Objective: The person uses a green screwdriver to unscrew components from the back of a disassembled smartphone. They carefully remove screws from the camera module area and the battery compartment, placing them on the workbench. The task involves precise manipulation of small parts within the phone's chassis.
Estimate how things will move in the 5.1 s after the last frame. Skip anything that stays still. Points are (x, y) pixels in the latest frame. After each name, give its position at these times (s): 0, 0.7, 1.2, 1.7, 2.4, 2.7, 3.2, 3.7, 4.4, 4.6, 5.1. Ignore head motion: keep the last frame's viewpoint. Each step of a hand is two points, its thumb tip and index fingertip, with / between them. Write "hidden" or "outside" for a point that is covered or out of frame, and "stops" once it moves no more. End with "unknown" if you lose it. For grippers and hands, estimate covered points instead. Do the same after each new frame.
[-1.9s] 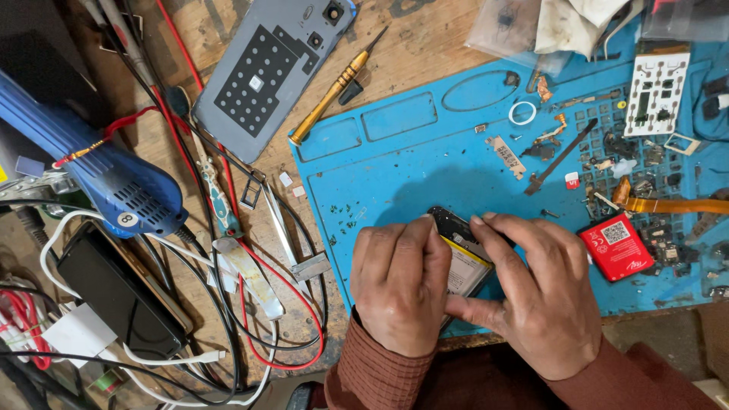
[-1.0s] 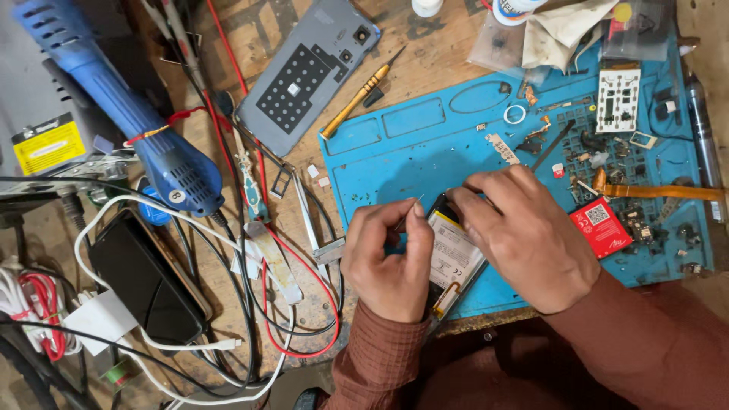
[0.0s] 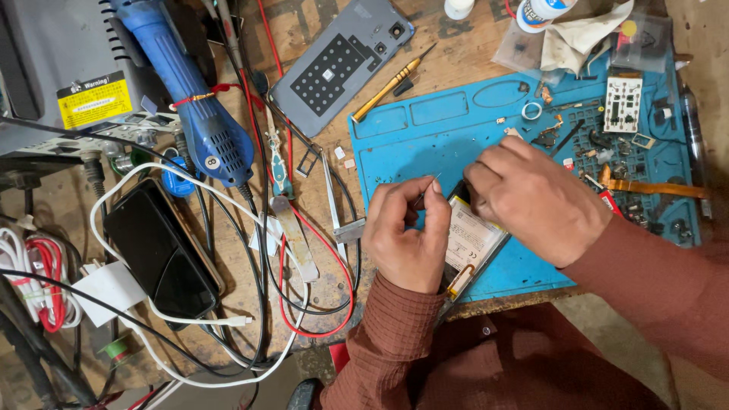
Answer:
left hand: (433, 189)/(428, 181) (434, 187)/(427, 181) (435, 187)/(428, 182) (435, 187)/(428, 180) (436, 186)/(429, 181) (435, 187)/(428, 180) (430, 188)/(423, 181) (429, 186)/(422, 181) (433, 185)/(426, 179) (443, 188)/(436, 183) (454, 187)/(450, 182)
right hand: (483, 211)/(478, 186) (482, 191)/(482, 177) (477, 188)/(474, 167) (489, 204)/(484, 193) (483, 197)/(481, 188) (488, 202)/(476, 179) (481, 205)/(475, 178) (501, 172)/(504, 156) (477, 187)/(470, 168) (507, 161)/(505, 143) (490, 198)/(488, 182)

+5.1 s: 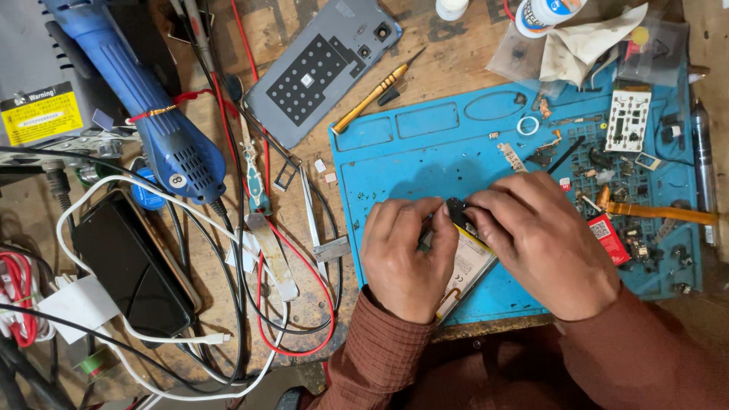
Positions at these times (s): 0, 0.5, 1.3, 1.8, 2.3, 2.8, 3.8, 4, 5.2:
left hand: (440, 209)/(436, 204) (438, 208)/(431, 200) (448, 205)/(444, 196) (455, 212)/(451, 205) (446, 210)/(442, 205) (420, 230)/(416, 226) (409, 227)/(404, 221) (409, 227)/(403, 220) (396, 265)/(388, 261)
right hand: (478, 220)/(476, 203) (476, 220)/(479, 209) (480, 227)/(479, 202) (478, 219)/(478, 199) (487, 220)/(479, 199) (485, 201)/(473, 168) (467, 196)/(465, 179) (477, 192)/(465, 170) (461, 191)/(458, 171)

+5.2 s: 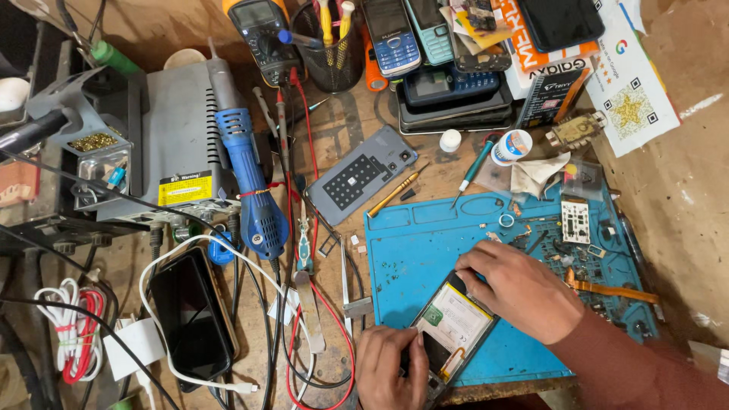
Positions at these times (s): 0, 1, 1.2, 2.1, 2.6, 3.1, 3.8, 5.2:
left hand: (415, 337)/(409, 331) (408, 336)/(402, 330) (408, 335)/(402, 329) (387, 331)/(394, 311) (436, 309)/(437, 300) (442, 307)/(447, 292) (455, 306)/(455, 295) (383, 347)/(379, 342)
right hand: (463, 278)/(461, 266) (493, 266)/(475, 250) (495, 269)/(470, 260) (486, 348)/(490, 314) (461, 355)/(490, 306) (460, 358)/(490, 307) (466, 352)/(490, 306) (473, 282)/(474, 275)

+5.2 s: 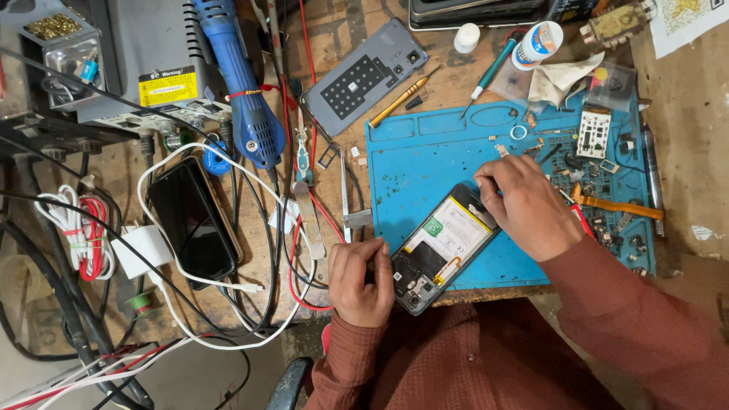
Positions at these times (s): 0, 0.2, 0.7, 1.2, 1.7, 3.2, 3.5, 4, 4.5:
left hand: (382, 246)/(378, 242) (381, 247)/(379, 241) (382, 246)/(380, 242) (384, 249)/(381, 245) (384, 251)/(381, 245) (444, 192)/(441, 184) stops
right hand: (481, 184)/(484, 176) (470, 188)/(471, 176) (467, 188)/(466, 180) (466, 190)/(465, 183) (465, 190)/(464, 184) (453, 246)/(480, 198) stops

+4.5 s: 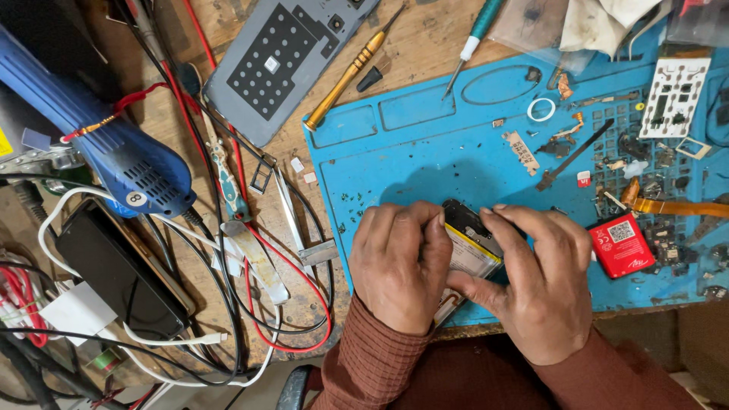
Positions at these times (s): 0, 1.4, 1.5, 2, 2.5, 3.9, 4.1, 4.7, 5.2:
opened smartphone with exposed battery: (459, 264) (459, 264) (459, 264) (459, 264) (459, 264) (429, 275) (429, 271) (439, 258) (442, 258)
left hand: (438, 218)/(432, 213) (437, 221)/(434, 215) (438, 220)/(435, 214) (437, 220)/(434, 216) (330, 225)/(337, 217) (346, 345)/(337, 350) (356, 360)/(348, 360) (358, 316)/(347, 319) (288, 299)/(273, 289)
right hand: (450, 273)/(488, 213) (449, 274)/(487, 215) (452, 276)/(489, 216) (451, 277)/(490, 215) (444, 277)/(487, 213) (467, 330)/(425, 224) (465, 326)/(440, 223) (464, 315)/(498, 237) (463, 318)/(518, 241)

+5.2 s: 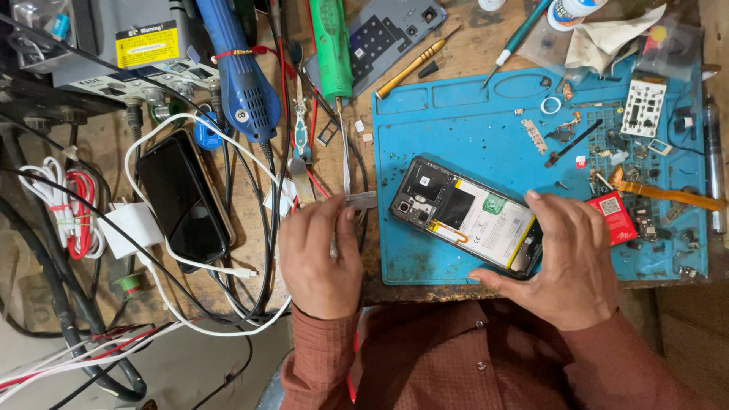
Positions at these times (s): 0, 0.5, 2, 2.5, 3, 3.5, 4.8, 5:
large green-handled screwdriver: (335, 74) (332, 22) (490, 309) (447, 296) (405, 269) (399, 259) (400, 253) (404, 256)
left hand: (345, 209)/(337, 195) (352, 30)/(305, 22) (476, 357)/(450, 315) (461, 320)/(449, 289) (422, 284)/(388, 241) (415, 273)/(386, 229) stops
right hand: (477, 276)/(533, 196) (484, 264)/(543, 201) (518, 327)/(492, 271) (484, 323)/(508, 246) (476, 263)/(533, 196) (475, 270)/(547, 190) (482, 268)/(545, 197) (482, 266)/(544, 198)

